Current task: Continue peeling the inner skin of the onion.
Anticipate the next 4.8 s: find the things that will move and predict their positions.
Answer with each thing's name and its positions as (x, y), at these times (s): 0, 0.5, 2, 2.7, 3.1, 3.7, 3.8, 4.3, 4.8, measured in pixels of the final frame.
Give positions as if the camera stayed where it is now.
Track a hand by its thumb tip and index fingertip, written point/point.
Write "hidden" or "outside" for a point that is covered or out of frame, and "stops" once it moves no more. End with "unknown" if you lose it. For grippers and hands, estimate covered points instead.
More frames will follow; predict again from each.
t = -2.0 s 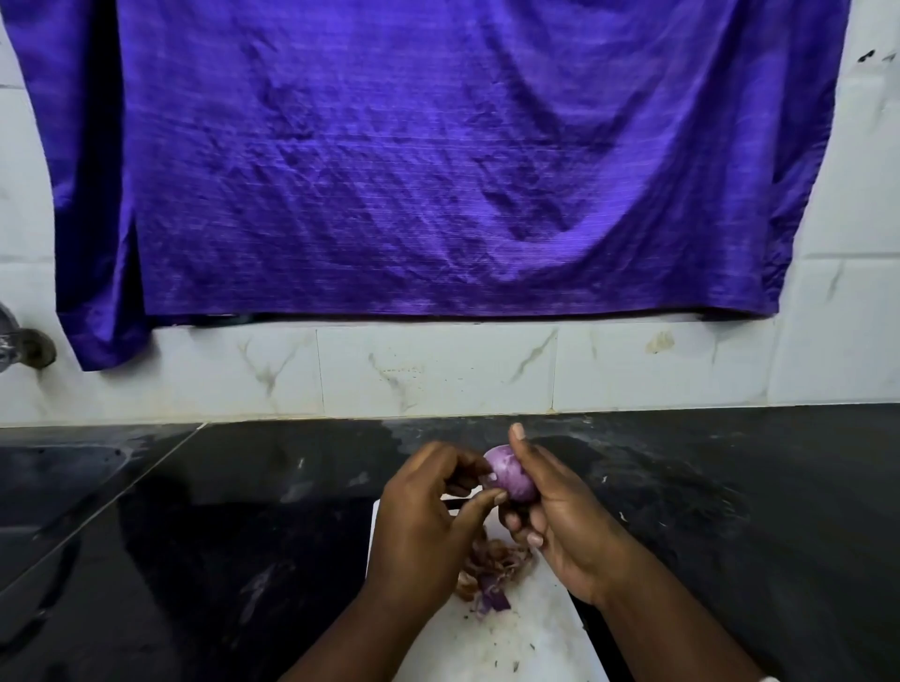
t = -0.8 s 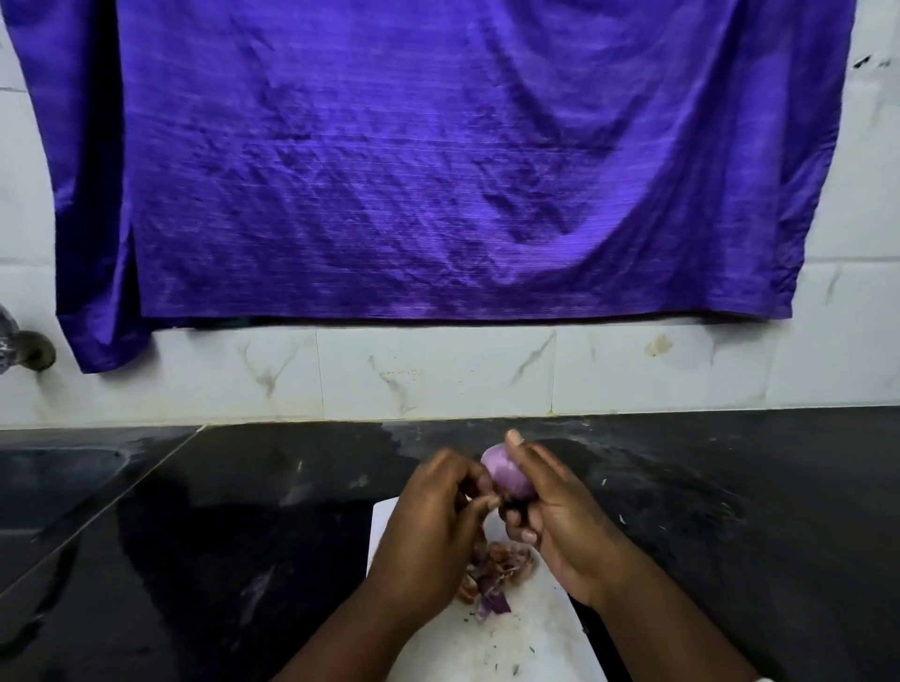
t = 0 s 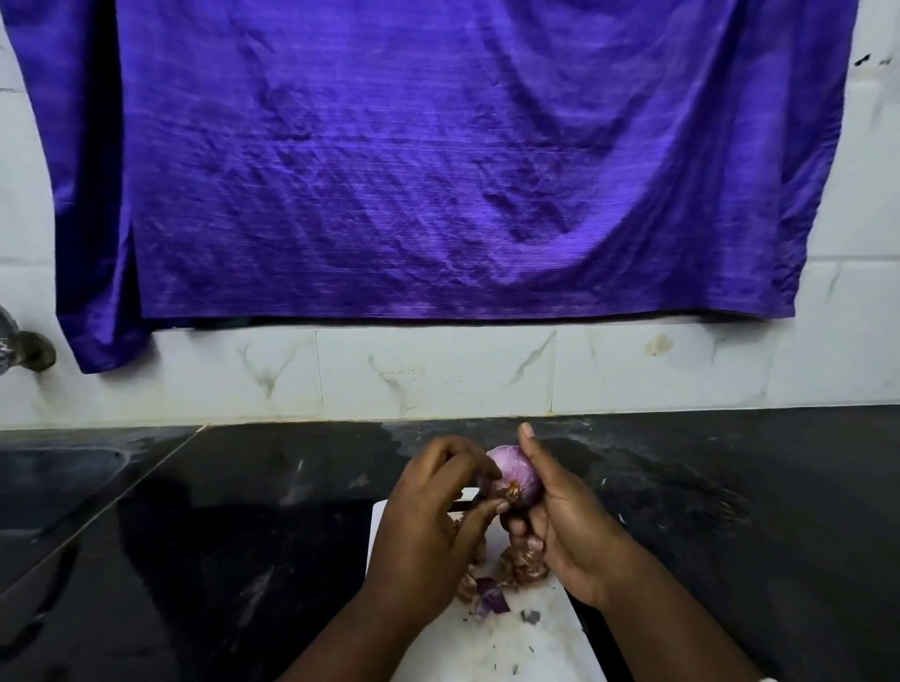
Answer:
left hand: (505, 496)/(501, 475) (491, 507)/(492, 501) (496, 488)/(487, 477) (498, 499)/(500, 499) (489, 521)/(493, 521) (500, 490)/(496, 458) (508, 506)/(498, 470) (514, 509)/(482, 490) (519, 514)/(498, 497)
right hand: (521, 429)/(477, 477) (518, 430)/(497, 491) (518, 430)/(481, 497) (521, 430)/(491, 478) (523, 434)/(489, 446) (520, 436)/(477, 457) (518, 439)/(478, 468) (510, 441)/(483, 478) (510, 442)/(490, 487)

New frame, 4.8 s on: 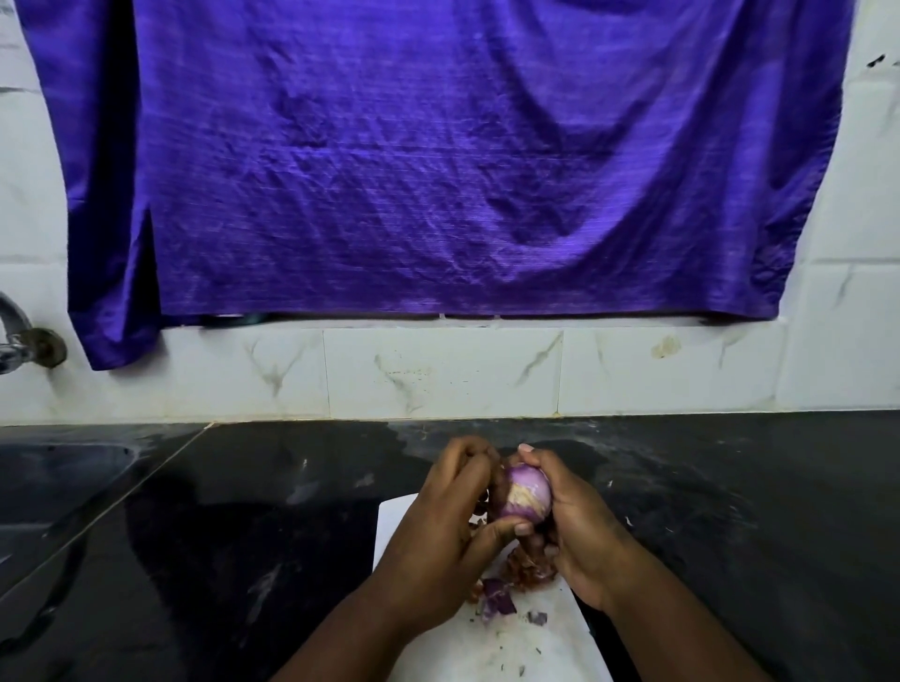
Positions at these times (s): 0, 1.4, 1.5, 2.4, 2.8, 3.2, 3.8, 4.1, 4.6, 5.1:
red onion: (523, 494) (523, 487) (523, 488) (522, 481) (520, 488) (547, 471) (543, 479) (536, 487) (532, 497) (533, 501)
left hand: (527, 515)/(506, 498) (520, 502)/(510, 478) (522, 503)/(514, 470) (506, 487)/(500, 453) (494, 483)/(497, 497) (524, 534)/(525, 537) (498, 522)/(504, 520) (528, 508)/(515, 468) (530, 513)/(519, 484) (533, 520)/(523, 477)
right hand: (518, 443)/(498, 487) (525, 440)/(502, 483) (526, 441)/(500, 480) (527, 436)/(506, 467) (521, 437)/(505, 475) (560, 432)/(533, 467) (548, 428)/(513, 462) (535, 429)/(508, 475) (527, 433)/(504, 486) (524, 432)/(487, 483)

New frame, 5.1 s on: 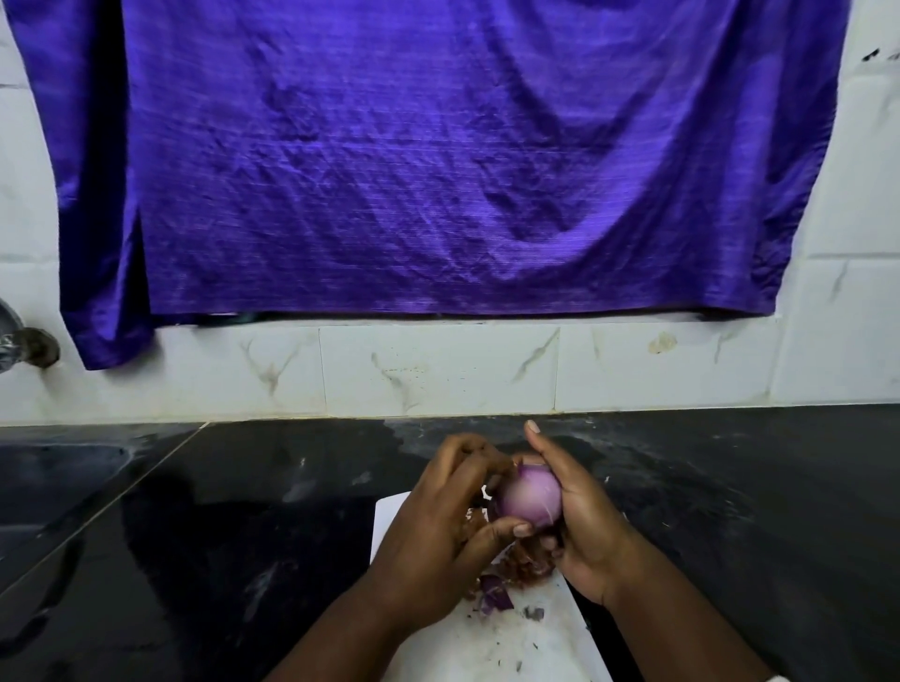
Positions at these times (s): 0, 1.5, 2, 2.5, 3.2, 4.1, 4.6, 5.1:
red onion: (529, 496) (540, 500) (530, 486) (520, 493) (525, 489) (547, 473) (561, 465) (532, 475)
left hand: (529, 516)/(519, 473) (487, 492)/(508, 482) (524, 507)/(491, 495) (530, 524)/(508, 488) (522, 506)/(508, 479) (511, 532)/(520, 532) (494, 524)/(503, 527) (529, 515)/(503, 463)
right hand: (520, 428)/(483, 479) (522, 434)/(500, 493) (522, 430)/(494, 472) (511, 434)/(486, 469) (514, 430)/(496, 483) (562, 427)/(518, 469) (590, 421)/(543, 452) (541, 417)/(507, 445)

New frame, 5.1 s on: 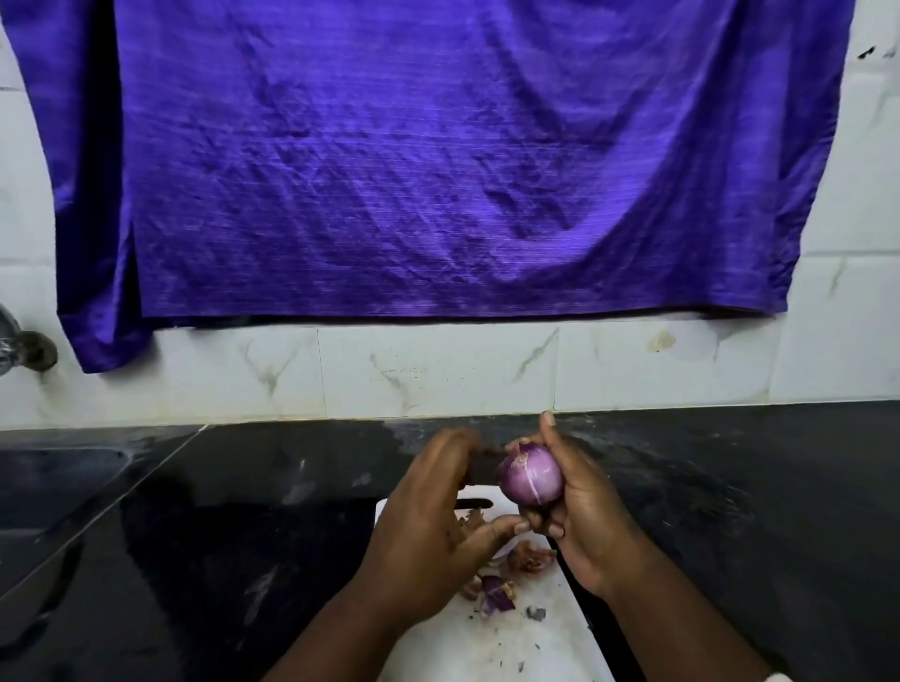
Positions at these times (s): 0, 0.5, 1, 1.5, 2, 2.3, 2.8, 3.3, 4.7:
red onion: (533, 475) (522, 492) (521, 495) (542, 472) (545, 457) (572, 449) (537, 471) (530, 486) (533, 468)
left hand: (530, 515)/(503, 464) (528, 507)/(511, 481) (498, 486)/(506, 482) (516, 517)/(524, 521) (500, 524)/(514, 527) (497, 547)/(516, 540) (494, 473)/(494, 467) (508, 489)/(515, 472) (477, 522)/(506, 518)
right hand: (541, 416)/(508, 445) (517, 428)/(489, 473) (516, 425)/(497, 473) (550, 421)/(526, 471) (530, 427)/(524, 438) (586, 407)/(557, 431) (543, 415)/(500, 453) (523, 430)/(501, 468) (539, 419)/(524, 444)

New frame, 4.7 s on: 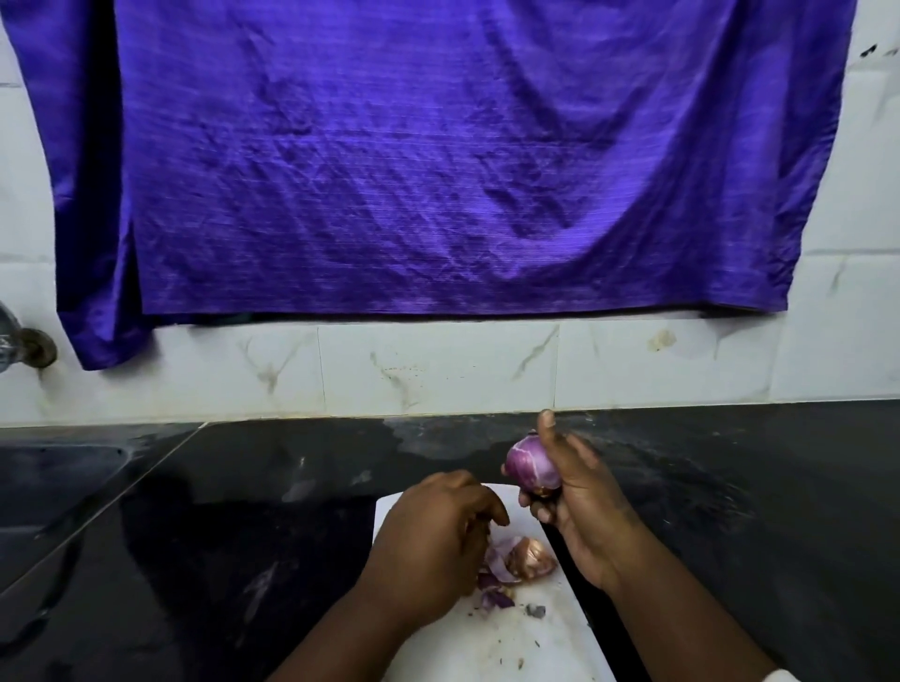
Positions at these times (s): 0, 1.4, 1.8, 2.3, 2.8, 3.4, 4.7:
red onion: (533, 465) (512, 496) (518, 498) (531, 490) (546, 469) (525, 488) (549, 463)
left hand: (478, 520)/(507, 515) (520, 517)/(504, 505) (524, 514)/(523, 513) (512, 503)/(508, 504) (493, 539)/(506, 515) (541, 532)/(509, 471) (492, 507)/(492, 508)
right hand: (540, 417)/(524, 441) (493, 443)/(483, 472) (498, 454)/(491, 472) (515, 452)/(509, 487) (546, 419)/(512, 462) (514, 436)/(490, 481) (551, 416)/(518, 447)

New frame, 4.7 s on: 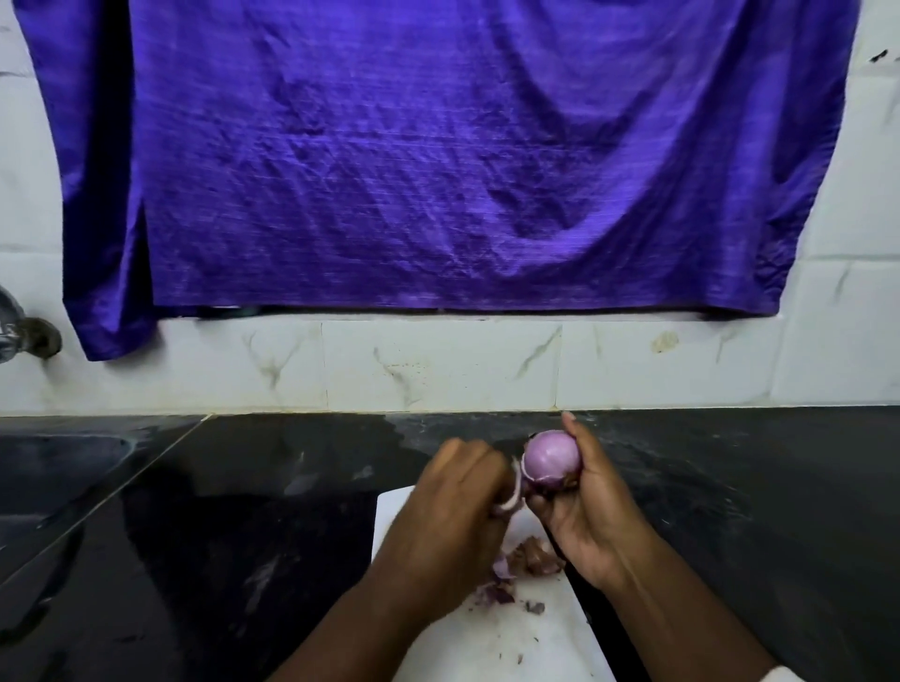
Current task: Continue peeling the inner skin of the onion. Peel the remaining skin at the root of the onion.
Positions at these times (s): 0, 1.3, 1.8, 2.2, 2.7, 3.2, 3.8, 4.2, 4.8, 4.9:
red onion: (551, 461) (507, 480) (515, 465) (510, 457) (520, 458) (506, 467) (510, 481) (520, 475) (513, 487) (515, 490)
left hand: (494, 504)/(494, 505) (517, 509)/(487, 473) (514, 498)/(494, 493) (499, 481)/(491, 480) (509, 522)/(499, 489) (501, 488)/(494, 452) (497, 494)/(490, 483) (501, 500)/(490, 500) (502, 499)/(502, 489) (500, 501)/(500, 491)
right hand: (555, 415)/(521, 445) (509, 430)/(477, 457) (518, 425)/(499, 450) (511, 451)/(512, 454) (519, 450)/(508, 453) (508, 448)/(493, 463) (501, 451)/(479, 468) (509, 442)/(490, 478) (499, 442)/(484, 488) (496, 446)/(486, 485)

